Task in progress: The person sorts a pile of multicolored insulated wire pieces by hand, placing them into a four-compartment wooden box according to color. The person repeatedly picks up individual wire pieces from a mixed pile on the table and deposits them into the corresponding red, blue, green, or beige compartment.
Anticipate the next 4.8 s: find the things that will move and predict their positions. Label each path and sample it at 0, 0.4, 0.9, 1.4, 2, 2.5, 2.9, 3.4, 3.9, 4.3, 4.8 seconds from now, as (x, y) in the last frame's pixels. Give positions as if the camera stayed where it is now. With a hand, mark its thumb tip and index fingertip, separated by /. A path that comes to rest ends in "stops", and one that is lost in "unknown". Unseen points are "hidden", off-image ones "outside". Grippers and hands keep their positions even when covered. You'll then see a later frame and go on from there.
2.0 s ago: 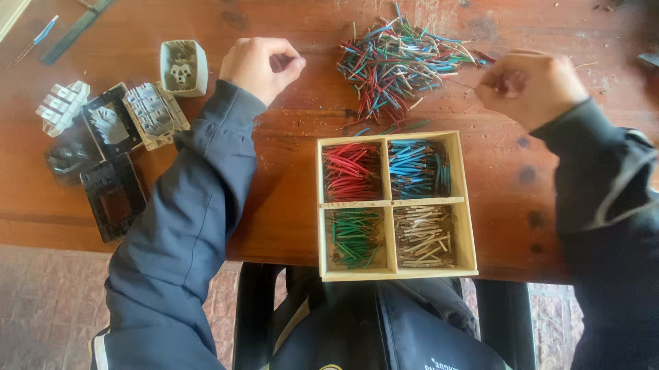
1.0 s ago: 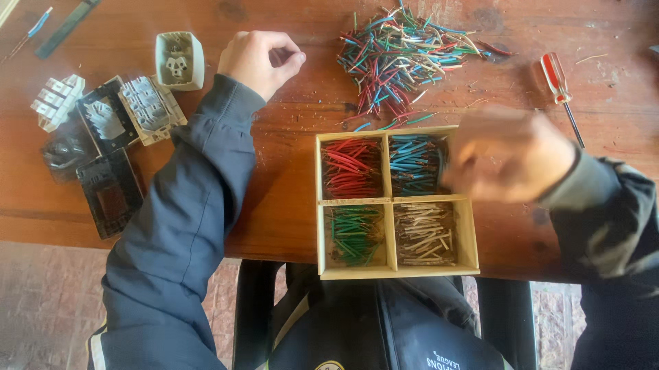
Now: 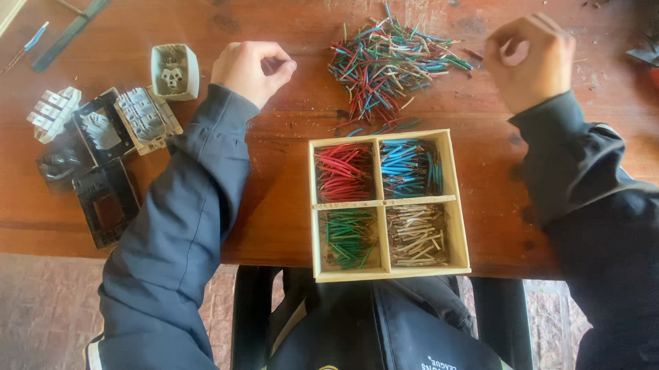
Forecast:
beige wire piece: (478, 57) (435, 161) (394, 224) (391, 219) stops
beige wire piece: hidden hidden hidden hidden hidden hidden (427, 77) (426, 78) (460, 27) (433, 130) hidden
right hand: (498, 42)/(492, 51) (474, 104)/(474, 111) (405, 222)/(407, 211) (399, 216)/(401, 212) (437, 86)/(432, 79) (429, 79)/(433, 80) (434, 76)/(436, 81) (439, 68)/(437, 72) (490, 32)/(487, 40) (457, 101)/(467, 113) (432, 236)/(456, 222)

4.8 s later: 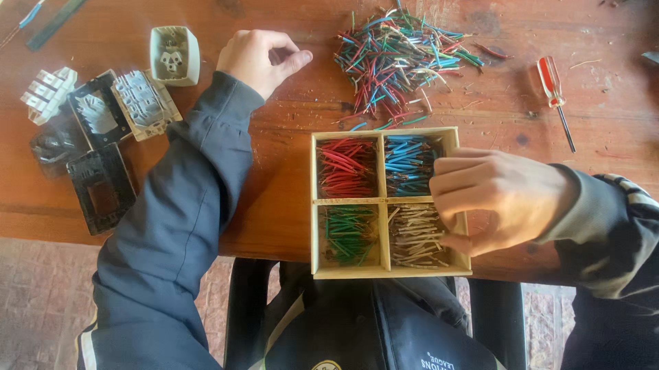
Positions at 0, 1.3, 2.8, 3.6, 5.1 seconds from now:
green wire piece: hidden hidden (355, 62) (349, 197) hidden
left hand: (311, 54)/(296, 63) (307, 56)/(298, 62) (344, 63)/(339, 65) (344, 184)/(333, 188) (330, 62)/(331, 68)
right hand: (435, 236)/(461, 222) (455, 106)/(455, 107) (454, 78)/(458, 82) (451, 81)/(457, 86) (449, 82)/(453, 87)

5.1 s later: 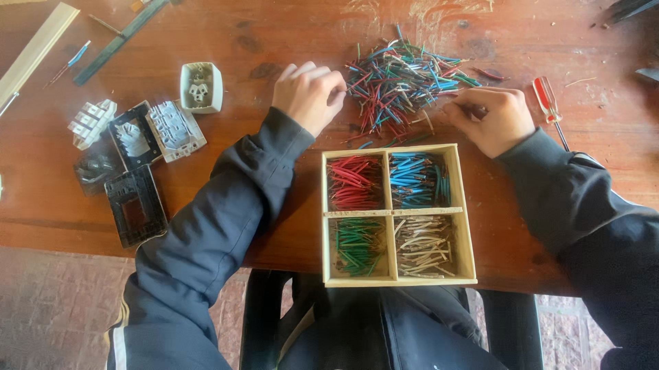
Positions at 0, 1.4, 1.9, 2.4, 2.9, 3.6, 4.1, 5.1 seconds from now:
green wire piece: (351, 88) (350, 237) (360, 248) hidden hidden hidden hidden hidden
left hand: (337, 90)/(338, 95) (335, 237)/(325, 243) (354, 254)/(347, 244) (359, 233)/(338, 230) (339, 241)/(333, 251) (334, 171)/(324, 183) (332, 100)/(324, 108) (325, 70)/(326, 79)

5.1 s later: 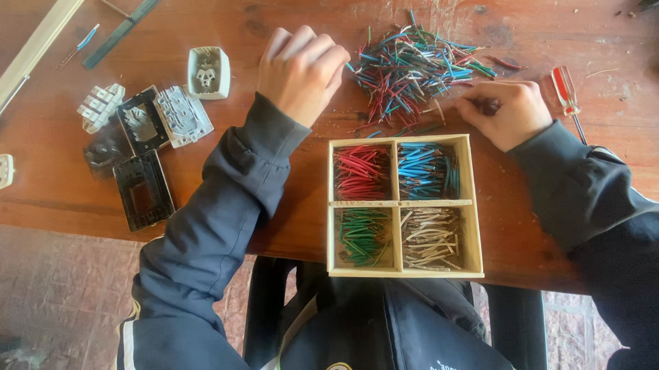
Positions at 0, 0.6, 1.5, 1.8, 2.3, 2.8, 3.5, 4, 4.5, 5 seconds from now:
beige wire piece: hidden hidden hidden hidden hidden (370, 84) (358, 59) (448, 209) hidden hidden
left hand: (335, 54)/(336, 65) (349, 60)/(340, 68) (416, 160)/(408, 164) (397, 91)/(393, 99) (350, 71)/(349, 77) (364, 89)/(358, 83) (358, 71)/(359, 57) (433, 210)/(419, 221) (379, 83)/(374, 79) (358, 78)/(353, 81)

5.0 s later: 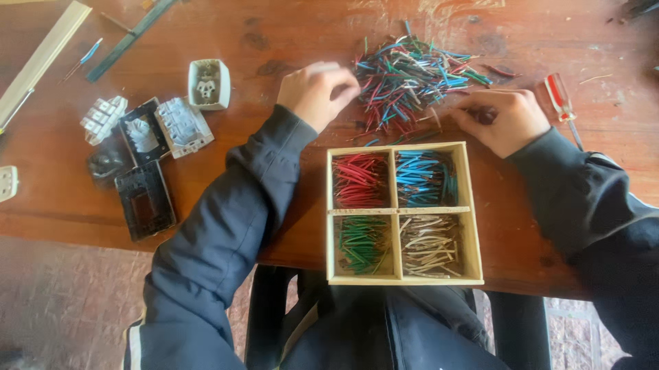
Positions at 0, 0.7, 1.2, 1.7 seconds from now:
red wire piece: (366, 89) (404, 96) (394, 99) (370, 114)
left hand: (358, 88)/(353, 91) (388, 87)/(391, 90) (380, 99)/(375, 101) (341, 90)/(350, 101)
right hand: (456, 111)/(458, 109) (423, 105)/(427, 97) (414, 104)/(417, 97) (385, 125)/(386, 117)

